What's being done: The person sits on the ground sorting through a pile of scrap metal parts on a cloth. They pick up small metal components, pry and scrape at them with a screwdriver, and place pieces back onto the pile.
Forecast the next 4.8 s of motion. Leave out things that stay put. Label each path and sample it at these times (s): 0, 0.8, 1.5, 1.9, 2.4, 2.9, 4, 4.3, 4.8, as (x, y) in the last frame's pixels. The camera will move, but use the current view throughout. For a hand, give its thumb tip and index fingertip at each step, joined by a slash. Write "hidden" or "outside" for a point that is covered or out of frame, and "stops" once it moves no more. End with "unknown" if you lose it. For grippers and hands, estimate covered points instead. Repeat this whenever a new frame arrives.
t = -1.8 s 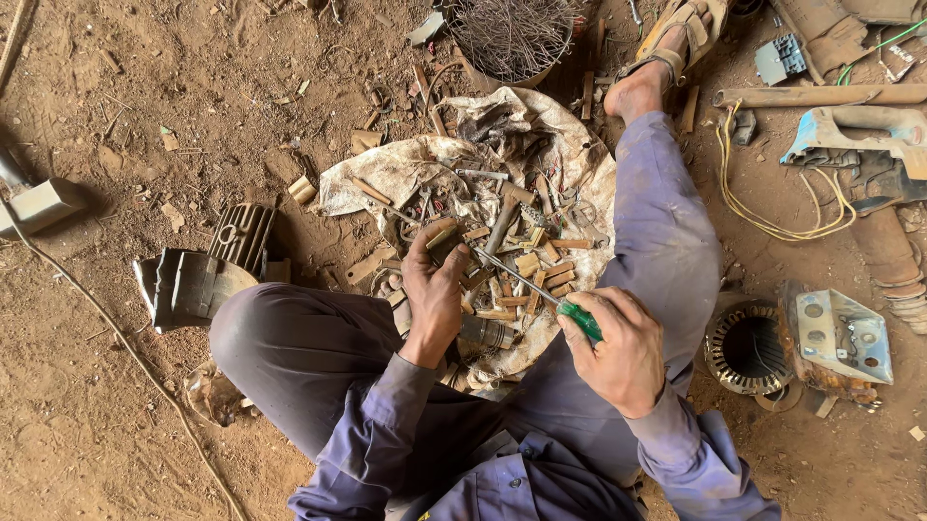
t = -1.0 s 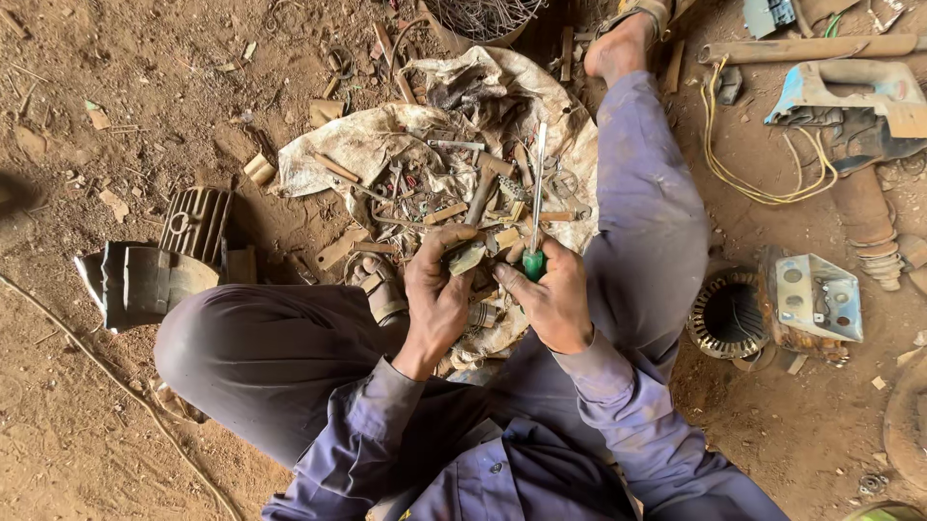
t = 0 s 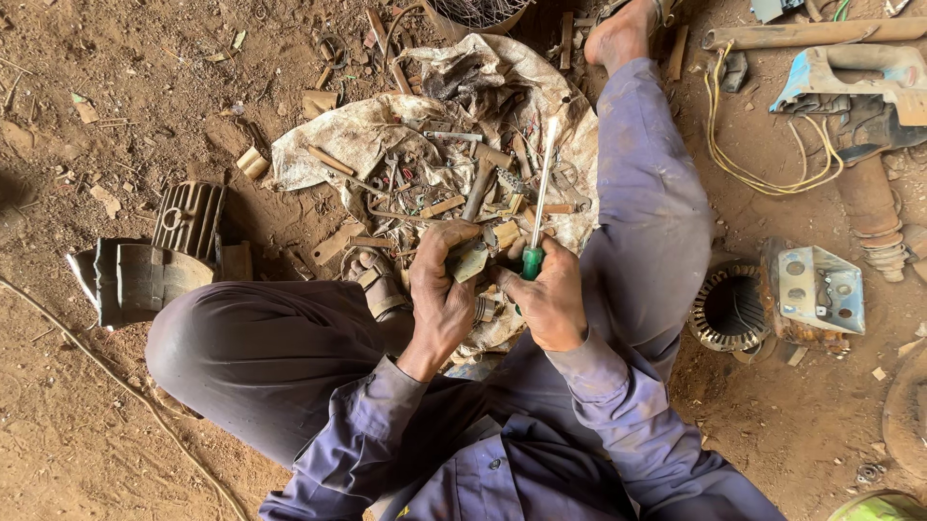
green-handled screwdriver: (537, 221) (591, 271) (649, 309) (629, 248) (545, 196) (530, 193) (521, 189) (520, 185) (511, 187)
small metal component with flat plate: (474, 260) (481, 303) (510, 360) (526, 298) (511, 224) (497, 214) (489, 211) (485, 208) (480, 206)
left hand: (483, 255)/(475, 231) (496, 296)/(490, 273) (513, 353)/(516, 327) (531, 307)/(511, 281) (495, 214)/(502, 217) (487, 208)/(489, 200) (478, 214)/(485, 204) (473, 206)/(477, 195) (460, 216)/(472, 195)
right hand: (493, 272)/(508, 257) (519, 307)/(547, 298) (532, 360)/(574, 343) (552, 297)/(574, 284) (524, 230)/(523, 210) (510, 225)/(510, 208) (498, 219)/(501, 205) (496, 220)/(495, 203) (491, 209)/(489, 195)

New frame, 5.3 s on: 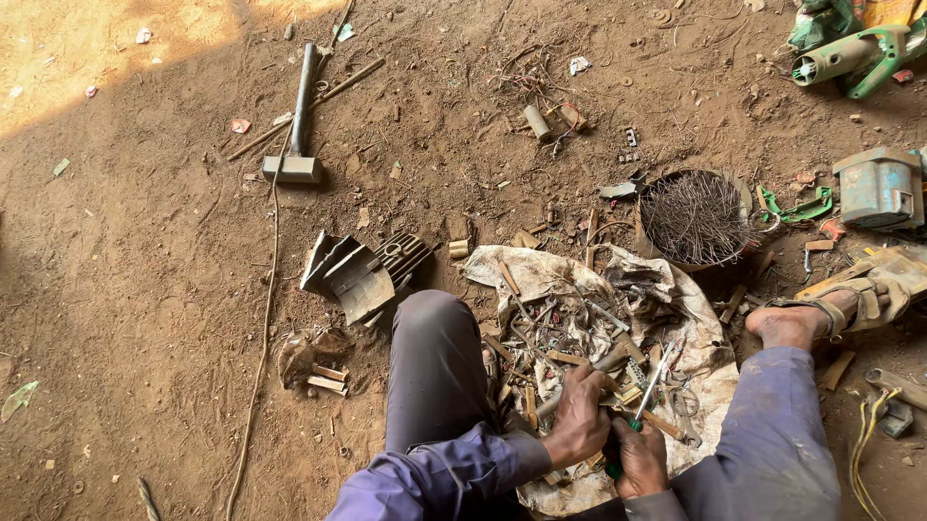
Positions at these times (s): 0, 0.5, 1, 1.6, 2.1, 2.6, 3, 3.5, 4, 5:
green-handled screwdriver: (640, 410) (644, 405) (638, 405) (640, 403) (642, 399) (643, 401) (645, 397) (643, 399) (649, 393) (648, 391)
small metal component with flat plate: (610, 405) (609, 399) (608, 396) (612, 394) (614, 391) (613, 391) (612, 388) stops
left hand: (593, 405)/(608, 394) (596, 396)/(609, 388) (589, 402)/(608, 388) (591, 402)/(614, 386) (598, 393)/(616, 382) (597, 393)/(615, 381) (595, 387)/(613, 379) (591, 398)/(615, 382) (597, 389)/(615, 377) (609, 386)/(618, 379)
right hand: (610, 411)/(610, 403) (613, 407)/(616, 398) (610, 403)/(605, 396) (613, 397)/(608, 387) (617, 399)/(609, 390) (616, 397)/(611, 387) (612, 395)/(609, 390) (616, 396)/(609, 386) stops

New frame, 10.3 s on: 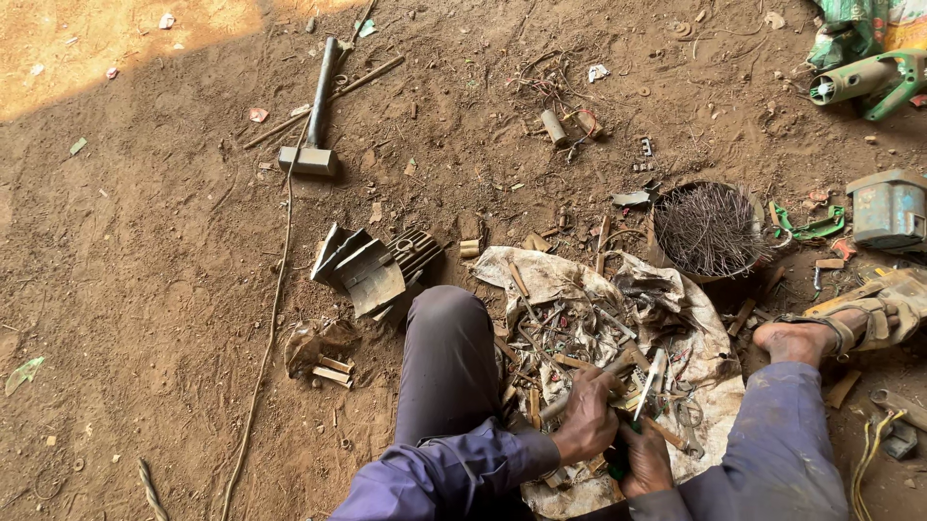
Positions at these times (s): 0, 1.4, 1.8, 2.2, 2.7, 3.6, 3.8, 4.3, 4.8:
small metal component with flat plate: (616, 404) (617, 407) (614, 406) (616, 409) (591, 407) (594, 413) stops
right hand: (616, 410)/(612, 399) (617, 411)/(611, 398) (617, 411)/(609, 399) (612, 410)/(610, 396) (608, 423)/(606, 418) (604, 430)/(604, 421) stops

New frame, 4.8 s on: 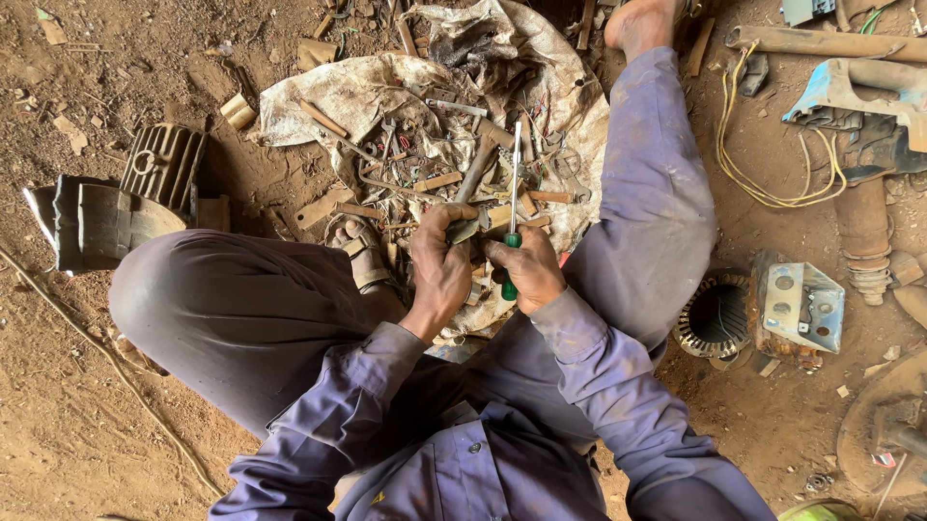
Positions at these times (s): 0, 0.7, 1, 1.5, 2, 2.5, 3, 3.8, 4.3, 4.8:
small metal component with flat plate: (468, 234) (466, 233) (466, 233) (465, 233) (468, 236) (469, 235) (478, 220) (481, 205) stops
left hand: (457, 241)/(470, 217) (460, 234)/(471, 217) (457, 234)/(470, 217) (455, 237)/(466, 218) (455, 245)/(468, 221) (458, 238)/(469, 218) (458, 230)/(475, 205) (459, 220)/(482, 202) stops
right hand: (485, 244)/(481, 235) (479, 251)/(482, 240) (486, 245)/(485, 232) (481, 244)/(480, 236) (479, 249)/(477, 246) (480, 244)/(477, 241) (494, 228)/(488, 223) (495, 218)/(491, 207) (494, 215)/(489, 207) (496, 216)/(490, 199)

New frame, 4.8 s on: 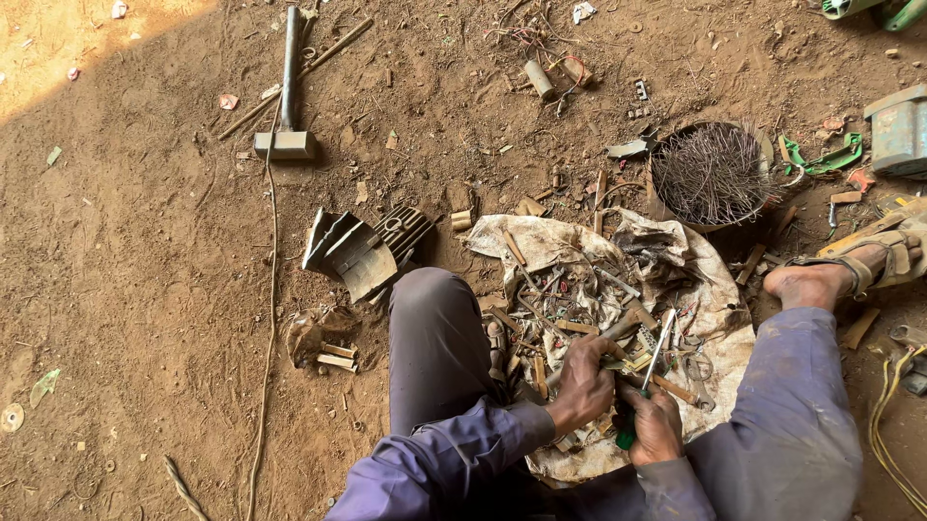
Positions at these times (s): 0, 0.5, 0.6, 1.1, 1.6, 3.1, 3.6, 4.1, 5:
green-handled screwdriver: (646, 378) (651, 384) (646, 387) (653, 445) (635, 442) (645, 437) (647, 438) stops
small metal component with flat plate: (616, 366) (617, 374) (617, 375) (595, 340) stops
left hand: (594, 369)/(621, 361) (599, 373)/(622, 358) (603, 375)/(617, 355) (609, 335)/(615, 332) (610, 348)/(611, 339) stops
right hand: (622, 383)/(621, 367) (617, 375)/(621, 370) (622, 384)/(623, 371) (651, 489)/(658, 448) (646, 501)/(645, 460) (655, 477)/(664, 461) (660, 478)/(674, 463) stops

